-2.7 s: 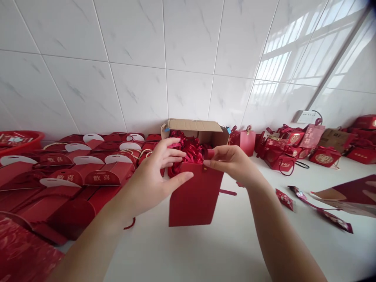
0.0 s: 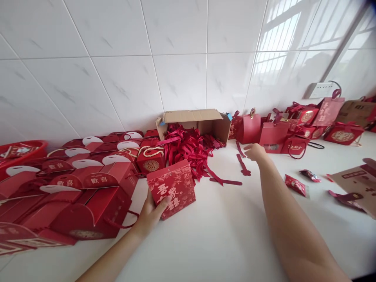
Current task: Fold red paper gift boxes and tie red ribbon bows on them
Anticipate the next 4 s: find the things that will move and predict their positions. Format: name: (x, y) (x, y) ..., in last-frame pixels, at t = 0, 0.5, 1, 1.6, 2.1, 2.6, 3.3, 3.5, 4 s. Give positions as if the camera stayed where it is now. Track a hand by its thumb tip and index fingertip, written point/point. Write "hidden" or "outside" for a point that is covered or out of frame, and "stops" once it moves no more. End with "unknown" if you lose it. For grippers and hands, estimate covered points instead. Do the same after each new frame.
dark red handle strap: (240, 149) (240, 151) (197, 110) hidden (184, 258) hidden hidden hidden hidden
left hand: (169, 192)/(165, 185) (167, 194)/(157, 179) unknown
right hand: (243, 149)/(243, 149) (241, 153)/(242, 155) (227, 118)/(223, 120) (180, 168)/(172, 156) (210, 228)/(197, 235) (167, 181)/(165, 181) (177, 195)/(175, 194) (176, 203)/(171, 207) (178, 205)/(170, 213)

